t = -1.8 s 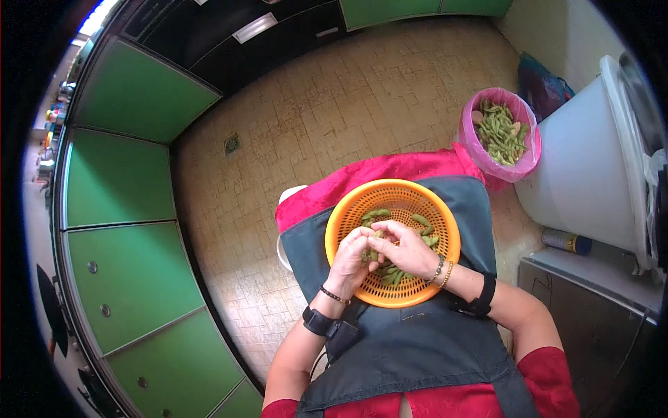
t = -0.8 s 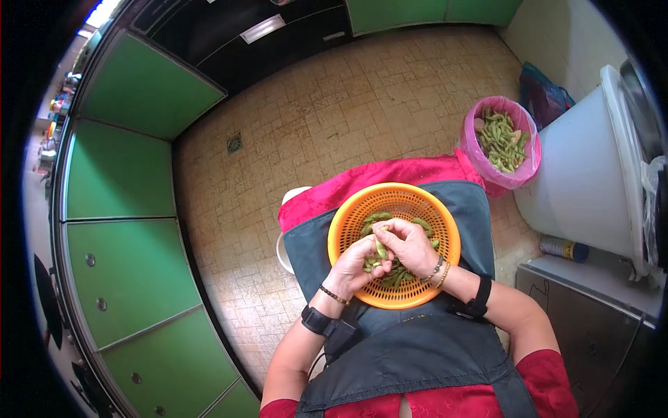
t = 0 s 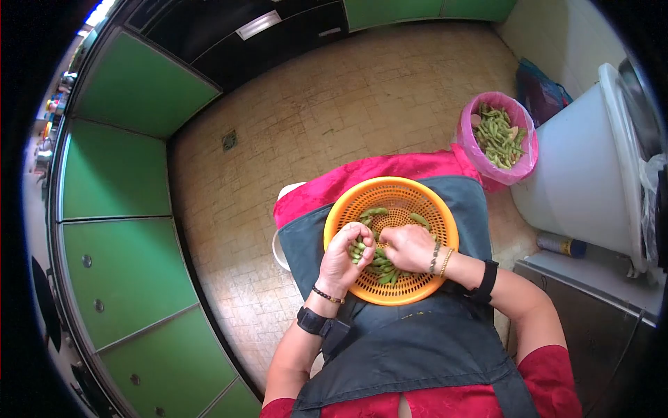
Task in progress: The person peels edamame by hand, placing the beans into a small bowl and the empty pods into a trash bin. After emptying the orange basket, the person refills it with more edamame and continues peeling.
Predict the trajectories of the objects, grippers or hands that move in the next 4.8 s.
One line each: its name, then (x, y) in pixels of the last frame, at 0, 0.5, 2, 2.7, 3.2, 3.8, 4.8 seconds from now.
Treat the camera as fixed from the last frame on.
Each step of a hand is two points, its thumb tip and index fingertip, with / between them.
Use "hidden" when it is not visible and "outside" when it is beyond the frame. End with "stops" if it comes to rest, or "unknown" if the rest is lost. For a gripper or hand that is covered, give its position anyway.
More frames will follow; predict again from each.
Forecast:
green edamame pod: hidden (376, 234) (374, 241) (390, 242) hidden hidden hidden
green edamame pod: (377, 211) (377, 211) (377, 211) (377, 211) (377, 211) hidden (375, 241)
handful of shelled edamame beans: (357, 251) (358, 257) (361, 261) stops
left hand: (356, 227)/(363, 235) (361, 235)/(367, 241) (369, 247)/(371, 250) (382, 250)/(387, 253) (366, 231)/(369, 249) (369, 241)/(372, 255) (369, 243)/(375, 247)
right hand: (389, 245)/(389, 243) (385, 234)/(386, 232) (381, 241)/(387, 239) (385, 243)/(390, 245) (506, 144)/(513, 122) (381, 220)/(382, 218) (388, 245)/(388, 240)

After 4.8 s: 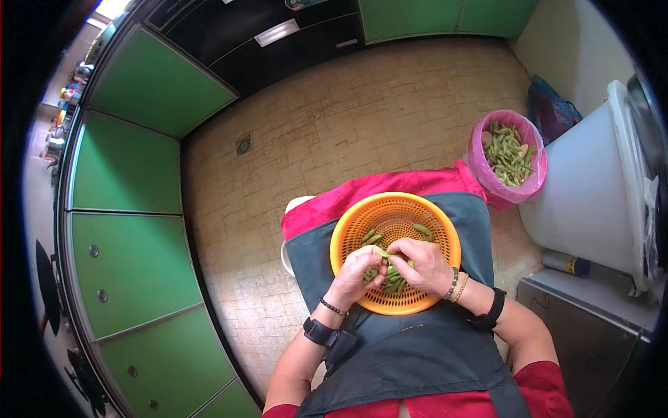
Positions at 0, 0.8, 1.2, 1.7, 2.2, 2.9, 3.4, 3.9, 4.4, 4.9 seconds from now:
green edamame pod: (383, 254) (383, 258) (383, 256) (384, 259) (384, 266) (388, 266) (491, 179) hidden hidden hidden
green edamame pod: (423, 229) (423, 229) (423, 229) (423, 229) (423, 229) (423, 229) (423, 229) (404, 240) (388, 250) (385, 254)
right hand: (396, 259)/(396, 253) (394, 260)/(397, 256) (390, 249)/(395, 256) (391, 249)/(399, 257) (385, 256)/(385, 255) (391, 249)/(395, 246) (508, 168)/(510, 170) (408, 242)/(409, 236) (398, 252)/(394, 231) (393, 258)/(397, 252)

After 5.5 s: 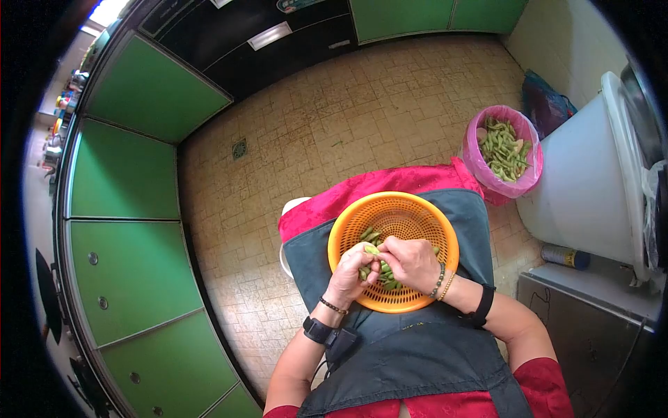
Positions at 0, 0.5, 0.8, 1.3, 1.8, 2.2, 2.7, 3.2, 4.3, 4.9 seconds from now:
green edamame pod: hidden hidden hidden hidden hidden hidden hidden (400, 255) (385, 260) (387, 259)
handful of shelled edamame beans: (364, 273) (368, 273) (372, 276) (372, 274) (374, 276) (377, 278) (379, 279) (370, 273) stops
left hand: (368, 255)/(376, 255) (375, 258)/(378, 256) (382, 259)/(385, 261) (382, 252)/(385, 260) (381, 258)/(387, 253) (388, 263)/(393, 260) (393, 261)/(393, 271) (379, 252)/(382, 258) (375, 263)/(380, 261) (381, 262)/(384, 265)
right hand: (384, 255)/(389, 252) (382, 242)/(387, 252) (386, 243)/(390, 251) (388, 252)/(383, 247) (383, 248)/(379, 241) (383, 224)/(377, 223) (378, 238)/(382, 236) (404, 268)/(407, 263) (388, 262)/(391, 256) (390, 250)/(395, 263)

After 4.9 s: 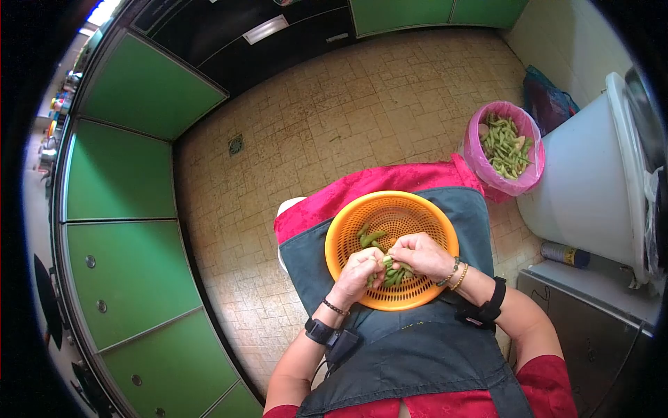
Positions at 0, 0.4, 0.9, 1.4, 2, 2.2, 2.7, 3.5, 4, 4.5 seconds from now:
green edamame pod: (387, 260) (388, 258) (414, 252) hidden hidden hidden hidden hidden hidden hidden
green edamame pod: hidden hidden hidden hidden (372, 230) (378, 238) (377, 247) (369, 248) (369, 249) (378, 252)
left hand: (381, 264)/(384, 266) (385, 262)/(387, 268) (373, 257)/(383, 254) (388, 267)/(390, 278) (387, 259)/(389, 266) (381, 251)/(385, 258) (379, 256)/(385, 262) stops
right hand: (390, 252)/(395, 264) (392, 255)/(394, 256) (402, 251)/(403, 242) (379, 236)/(378, 232) (380, 234)/(382, 230) (389, 246)/(390, 244) (390, 261)/(392, 254) (387, 258)/(387, 255) (387, 259)/(386, 254) (389, 248)/(391, 251)

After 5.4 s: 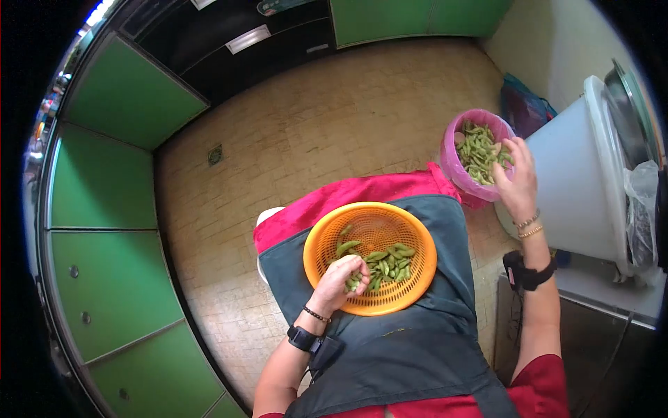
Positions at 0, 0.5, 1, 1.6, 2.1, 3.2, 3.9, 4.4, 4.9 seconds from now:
green edamame pod: hidden (345, 246) (358, 246) (362, 263) (358, 263) (363, 264) (366, 266) (366, 256) hidden
handful of shelled edamame beans: (353, 282) (352, 292) (350, 286) (353, 285) (349, 285) (353, 287) (351, 282) (350, 285) (286, 299)
left hand: (358, 260)/(364, 271) (360, 270)/(365, 281) (356, 265)/(362, 273) (360, 265)/(366, 270) (356, 266)/(363, 269) (360, 272)/(367, 266) (361, 262)/(366, 267) (360, 266)/(368, 267) (284, 273)/(295, 284)
right hand: (503, 158)/(507, 142) (357, 250)/(356, 243) (374, 254)/(376, 251) (374, 270)/(376, 264) (372, 268)/(369, 261) (367, 250)/(369, 259) (365, 256)/(360, 254) (361, 261)/(356, 257) (346, 250)/(336, 242)

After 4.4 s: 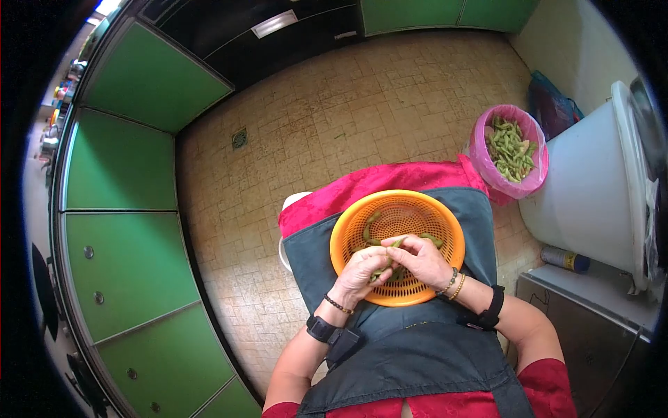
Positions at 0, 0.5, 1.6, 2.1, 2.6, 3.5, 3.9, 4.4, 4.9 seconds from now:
green edamame pod: hidden hidden (380, 251) (398, 281) (395, 282) (402, 274) (407, 281) hidden hidden
handful of shelled edamame beans: (377, 275) (312, 286) hidden hidden hidden hidden hidden hidden hidden
left hand: (388, 256)/(396, 257) (312, 260)/(322, 271) (272, 260)/(282, 266) (384, 276)/(386, 285) (388, 281)/(389, 283) (399, 276)/(401, 279) (402, 280)/(411, 280) (396, 277)/(398, 285) (395, 271)/(397, 277)
right hand: (390, 251)/(384, 247) (375, 239)/(364, 230) (377, 255)/(380, 248) (401, 284)/(399, 277) (402, 285)/(407, 278) (400, 261)/(400, 264) (411, 284)/(409, 273) (495, 193)/(502, 173) (388, 227)/(382, 220)

